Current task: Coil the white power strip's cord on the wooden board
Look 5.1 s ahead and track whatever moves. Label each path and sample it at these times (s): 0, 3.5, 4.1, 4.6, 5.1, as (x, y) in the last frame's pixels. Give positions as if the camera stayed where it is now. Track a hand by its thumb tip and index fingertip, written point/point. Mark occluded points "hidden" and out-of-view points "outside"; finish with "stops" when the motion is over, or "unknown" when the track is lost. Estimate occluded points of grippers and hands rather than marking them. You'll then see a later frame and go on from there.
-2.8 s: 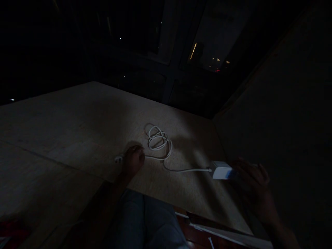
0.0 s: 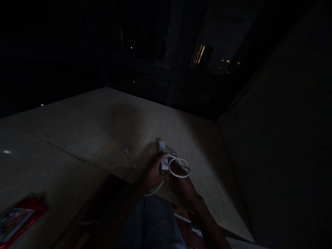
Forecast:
white power strip with cord: (163, 156) (187, 166) (171, 190) (167, 188) (168, 183)
left hand: (170, 173)/(168, 153) (121, 139)/(114, 140) (160, 149)/(157, 153) (163, 163)/(162, 165) unknown
right hand: (165, 173)/(161, 159) (188, 161)/(189, 166) (170, 181)/(169, 182) (168, 186)/(168, 183) (166, 180)/(167, 179)

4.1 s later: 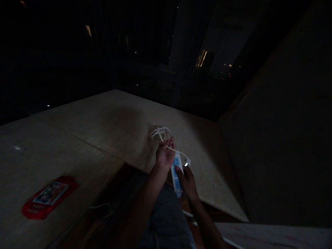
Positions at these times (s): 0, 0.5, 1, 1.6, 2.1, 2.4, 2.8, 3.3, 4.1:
white power strip with cord: (177, 174) (174, 173) (175, 170) (154, 182) (142, 167) (136, 169) (133, 177) (136, 181) (146, 181)
left hand: (168, 141)/(166, 144) (171, 152)/(170, 154) unknown
right hand: (177, 167)/(176, 169) (175, 172)/(175, 170) (173, 166)/(174, 167) (188, 150)/(188, 151) (184, 150)/(180, 148) (177, 149)/(177, 147) (167, 165)/(169, 165) (172, 169)/(171, 166) (171, 157)/(171, 157)

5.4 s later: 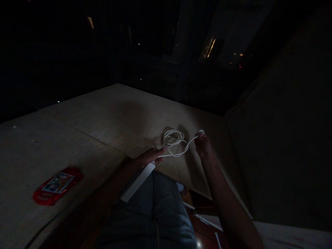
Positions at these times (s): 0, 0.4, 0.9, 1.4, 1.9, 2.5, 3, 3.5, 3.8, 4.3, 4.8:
white power strip with cord: (139, 182) (125, 171) (109, 151) (110, 148) (113, 147) (114, 147) (119, 147) stops
left hand: (167, 146)/(160, 159) (153, 151)/(146, 150) (139, 137)/(135, 139) (137, 137)/(135, 138) (156, 138)/(156, 132) (179, 141)/(178, 142) (172, 143)/(173, 142) (178, 145)/(181, 143) (175, 144)/(178, 144) (177, 145)/(176, 142) (173, 146)/(175, 138)
right hand: (197, 133)/(199, 134) (212, 135)/(215, 136) (209, 136)/(212, 138) (203, 147)/(204, 148) (194, 145)/(197, 144) (198, 143)/(201, 137) (203, 143)/(205, 143) (183, 144)/(180, 141) (183, 144)/(180, 141) (179, 148)/(181, 147) (179, 143)/(180, 141)

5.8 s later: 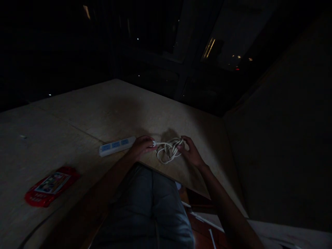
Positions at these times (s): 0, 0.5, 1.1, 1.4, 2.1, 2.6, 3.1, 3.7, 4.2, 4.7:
white power strip with cord: (118, 146) (115, 146) (138, 141) (151, 143) (220, 150) (213, 148) (196, 155) (155, 140) (142, 129) (131, 132)
left hand: (156, 143)/(154, 141) (163, 137)/(161, 135) (210, 87)/(203, 83) (179, 59)/(173, 54) (123, 132)/(118, 130) (122, 134)/(118, 133) (119, 144)/(120, 142) (126, 147)/(129, 144) (133, 148)/(131, 133) unknown

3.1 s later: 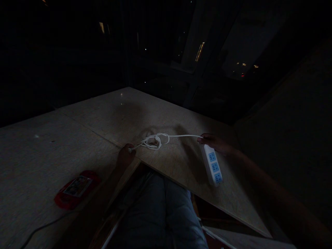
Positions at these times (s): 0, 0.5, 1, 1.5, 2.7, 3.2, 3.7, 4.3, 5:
white power strip with cord: (213, 164) (169, 147) (157, 136) (147, 139) (163, 138) (181, 142) (174, 156) (155, 155) (145, 157)
left hand: (134, 150)/(134, 148) (141, 153)/(143, 150) (147, 154)/(146, 139) unknown
right hand: (197, 141)/(200, 143) (183, 130)/(181, 134) (173, 129)/(173, 129) (140, 148)/(133, 143) (169, 142)/(163, 135) (186, 148)/(184, 140) (177, 149)/(176, 155) (155, 155)/(155, 158) (148, 156)/(147, 159)

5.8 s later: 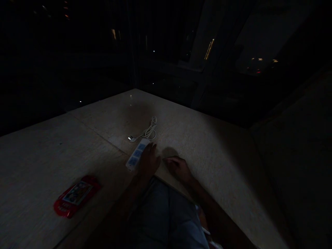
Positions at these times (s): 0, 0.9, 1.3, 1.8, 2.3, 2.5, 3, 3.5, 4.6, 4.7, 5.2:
white power strip with cord: (137, 155) (137, 153) (137, 153) (137, 153) (138, 156) (139, 156) (157, 161) (196, 180) (200, 185) (200, 185) (209, 190)
left hand: (158, 155)/(156, 144) (191, 167)/(194, 167) (189, 168)/(193, 169) (179, 158)/(182, 159) (151, 143)/(143, 135) (151, 143)/(145, 138) (175, 154)/(174, 148) (202, 162)/(202, 156) (195, 172)/(201, 172) (195, 173)/(201, 172) (201, 183)/(208, 177)
right hand: (168, 160)/(164, 161) (240, 180)/(232, 180) (240, 180)/(232, 180) (234, 180)/(228, 179) (227, 181)/(222, 178) (227, 181)/(222, 179) (225, 181)/(221, 177) (225, 181)/(221, 178) (225, 185)/(220, 180) stops

